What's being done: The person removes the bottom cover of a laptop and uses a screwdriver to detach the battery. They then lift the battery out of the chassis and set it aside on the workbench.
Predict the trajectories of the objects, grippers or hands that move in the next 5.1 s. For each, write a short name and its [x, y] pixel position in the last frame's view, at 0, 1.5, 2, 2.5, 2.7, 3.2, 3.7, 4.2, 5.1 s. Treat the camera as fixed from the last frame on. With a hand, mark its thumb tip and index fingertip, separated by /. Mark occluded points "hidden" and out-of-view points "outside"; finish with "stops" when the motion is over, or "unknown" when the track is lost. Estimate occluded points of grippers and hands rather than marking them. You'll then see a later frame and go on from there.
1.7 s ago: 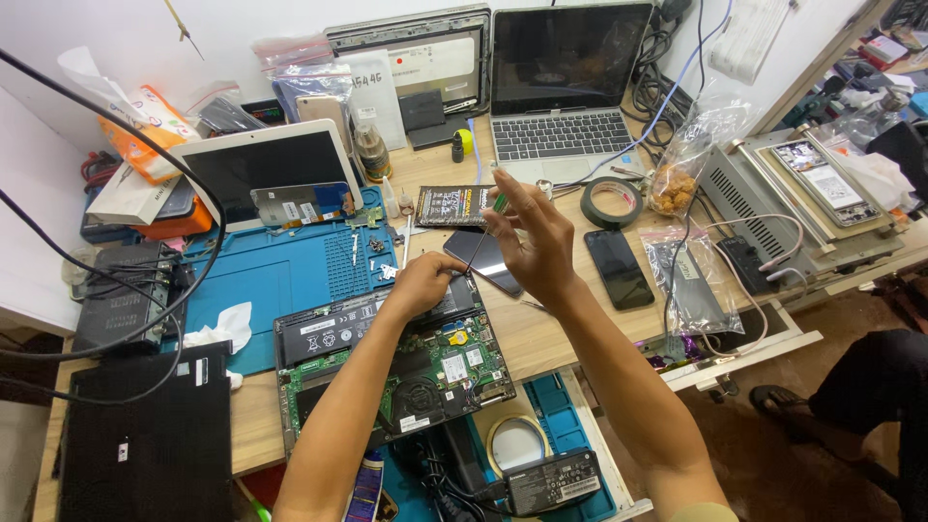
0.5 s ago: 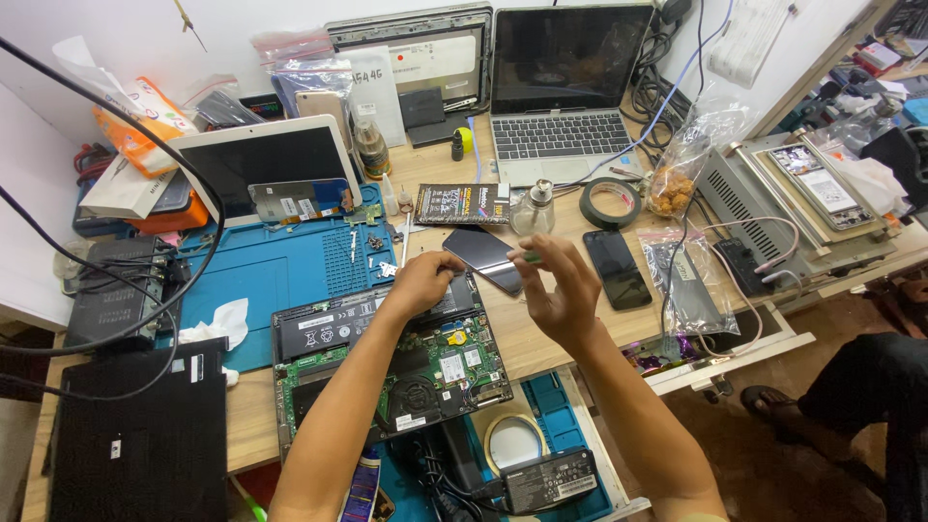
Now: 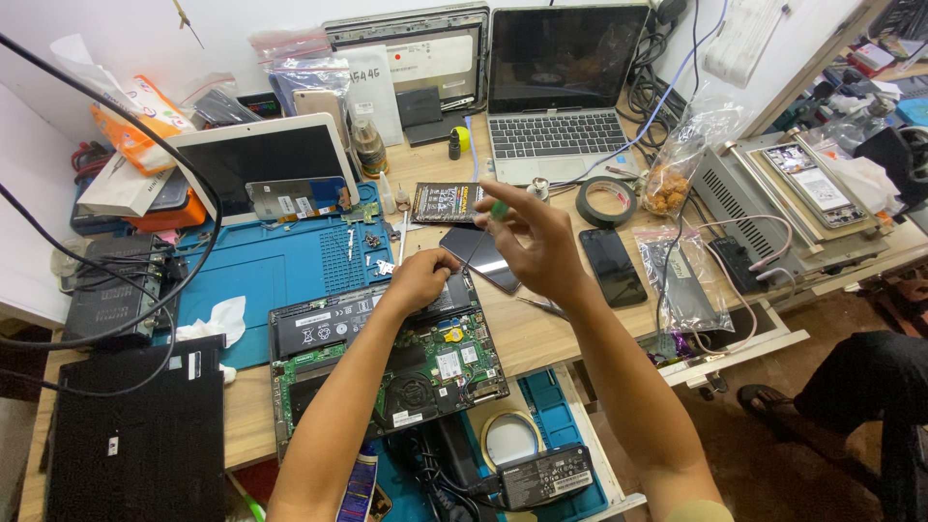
green-handled long screwdriver: [486, 231] [482, 226] [486, 225] [488, 228] [483, 230] [492, 224] [544, 202] [618, 219] [688, 283]
left hand: [445, 269]/[460, 267] [445, 270]/[461, 268] [445, 270]/[456, 266] [444, 271]/[455, 268] [444, 271]/[455, 267] [444, 270]/[454, 268] [464, 267]/[464, 256] [414, 239]/[424, 240] [419, 230]/[420, 229]
right hand: [490, 222]/[485, 181] [489, 192]/[486, 165] [492, 200]/[488, 171] [489, 207]/[491, 175] [489, 208]/[486, 175] [499, 216]/[509, 169] [565, 197]/[603, 145] [644, 215]/[701, 175] [742, 289]/[817, 274]

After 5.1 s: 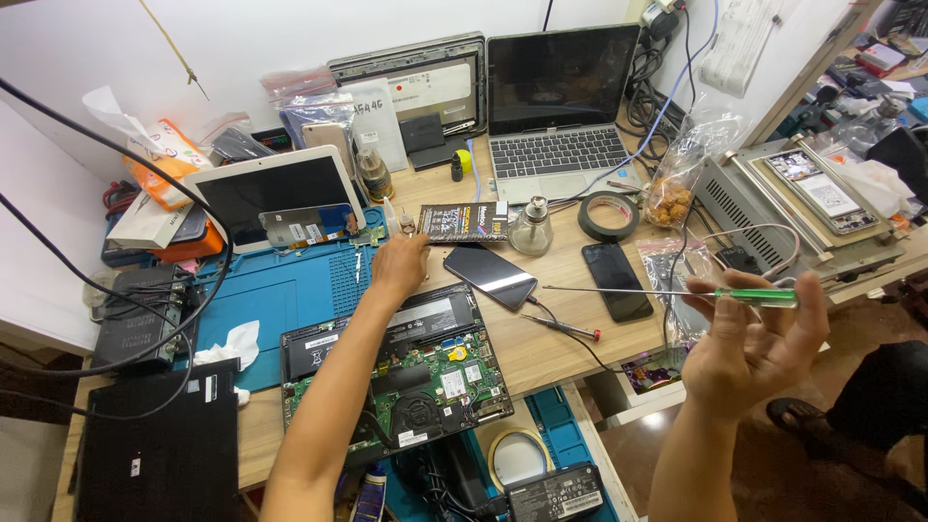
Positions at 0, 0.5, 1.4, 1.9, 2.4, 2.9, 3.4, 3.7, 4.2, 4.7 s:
green-handled long screwdriver: [682, 293] [634, 314] [587, 299] [583, 306] stops
black laptop battery: [389, 326] [389, 326] [389, 326] [365, 335] [361, 331] [359, 334] [368, 335] [370, 332] [376, 332] [381, 330]
left hand: [424, 250]/[425, 248] [356, 333]/[352, 315] [294, 420]/[281, 388] [315, 365]/[292, 340] [312, 365]/[287, 340] [291, 354]/[274, 342] [294, 345]/[283, 331] [307, 334]/[296, 325] [359, 328]/[345, 330] [358, 323]/[343, 331]
right hand: [734, 297]/[804, 279] [653, 331]/[683, 332] [609, 354]/[608, 339] [458, 326]/[446, 292] [451, 324]/[435, 289] [450, 328]/[438, 292] [438, 305]/[426, 288] [435, 296]/[415, 292] [435, 305]/[422, 295] [431, 332]/[424, 295]

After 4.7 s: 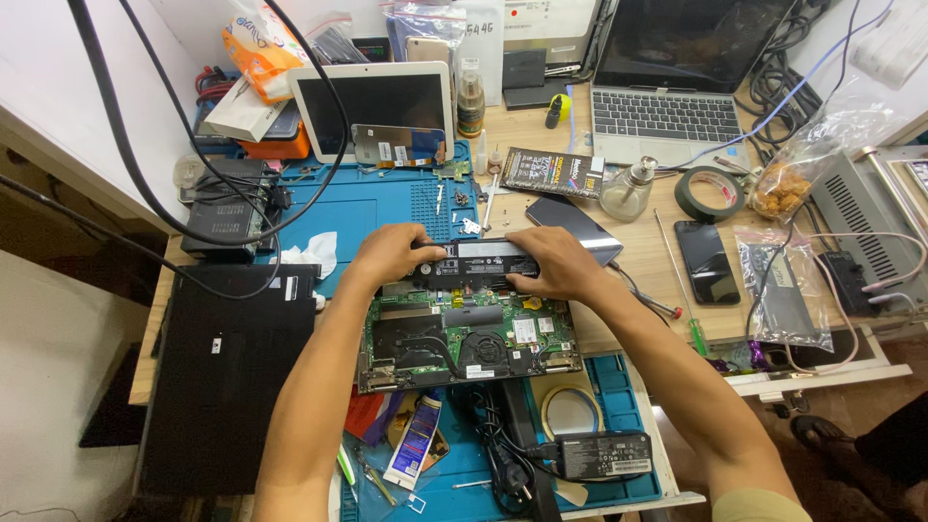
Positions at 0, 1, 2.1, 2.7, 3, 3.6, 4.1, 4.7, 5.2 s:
black laptop battery: [464, 267] [450, 289] [265, 310] [258, 325] stops
left hand: [442, 256]/[425, 260] [456, 337]/[429, 270] [292, 342]/[220, 327] [414, 393]/[352, 345] [415, 394]/[343, 344] [442, 392]/[389, 339] [453, 384]/[411, 328] [440, 391]/[401, 331] [439, 391]/[399, 330]
right hand: [509, 279]/[507, 241] [509, 299]/[491, 253] [585, 335]/[576, 314] [563, 384]/[569, 312] [564, 378]/[573, 311] [562, 376]/[575, 314] [655, 326]/[659, 302] [658, 304]/[661, 287] [659, 305]/[658, 296]

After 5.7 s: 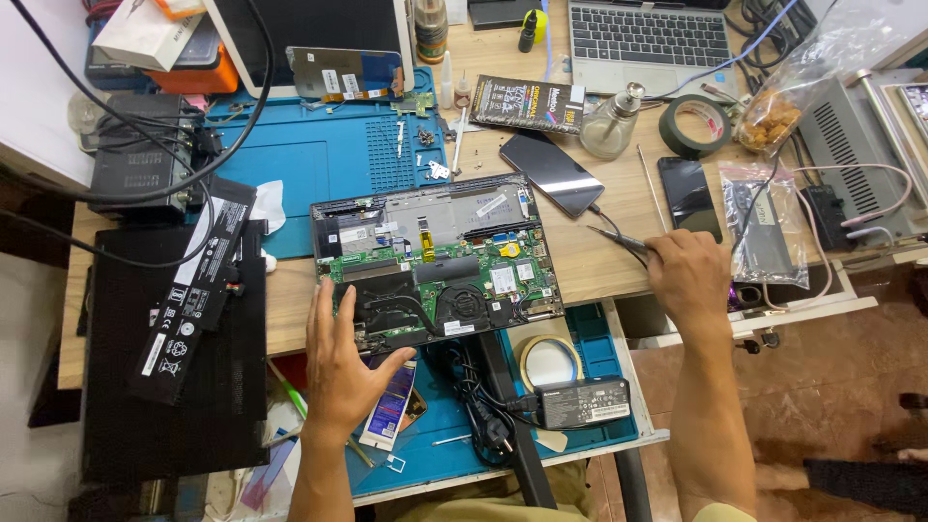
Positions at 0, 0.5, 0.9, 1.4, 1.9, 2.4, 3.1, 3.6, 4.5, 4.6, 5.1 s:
small precision screwdriver with red cap: [626, 242] [658, 244] [627, 264] [613, 251] [554, 252] [497, 295] [507, 289] [400, 287] [368, 282] [348, 270] [350, 277]
left hand: [410, 349]/[354, 287] [406, 350]/[341, 288] [408, 349]/[344, 286] [406, 349]/[343, 286] [395, 354]/[346, 289] [383, 345]/[344, 296] [384, 345]/[344, 292] [388, 344]/[333, 294] [374, 340]/[343, 297] [367, 336]/[339, 295] [359, 341]/[328, 294]
right hand: [651, 252]/[650, 245] [684, 256]/[674, 244] [650, 263]/[640, 261] [606, 255]/[620, 243] [554, 256]/[545, 253] [495, 299]/[494, 302] [514, 292]/[510, 292] [398, 290]/[396, 297] [357, 288]/[344, 277] stops

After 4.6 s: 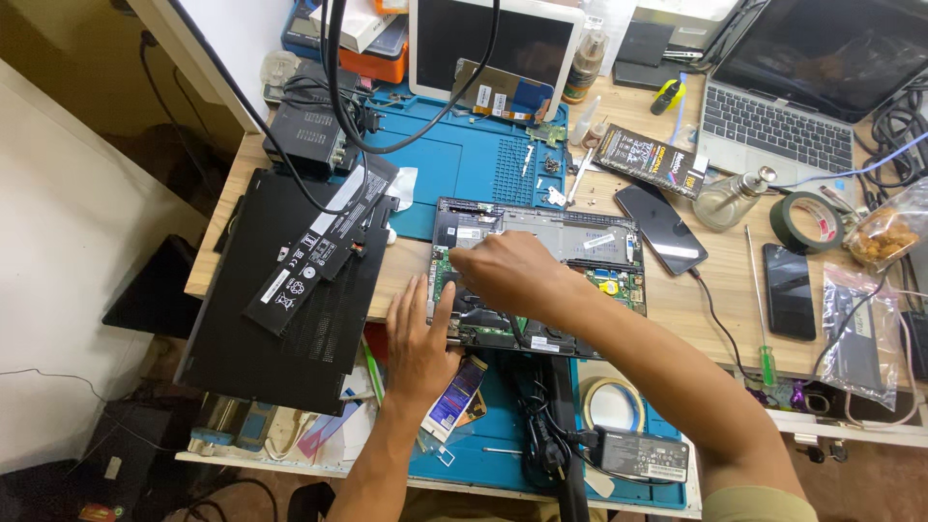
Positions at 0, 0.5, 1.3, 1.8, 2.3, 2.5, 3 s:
small precision screwdriver with red cap: [455, 264] [459, 270] [445, 258] [448, 259] [450, 259] [452, 259] [501, 279]
right hand: [470, 276]/[462, 268] [470, 281]/[463, 272] [473, 279]/[447, 254] [479, 277]/[448, 258] [478, 280]/[450, 256] [480, 278]/[456, 256] [512, 285]/[500, 287]

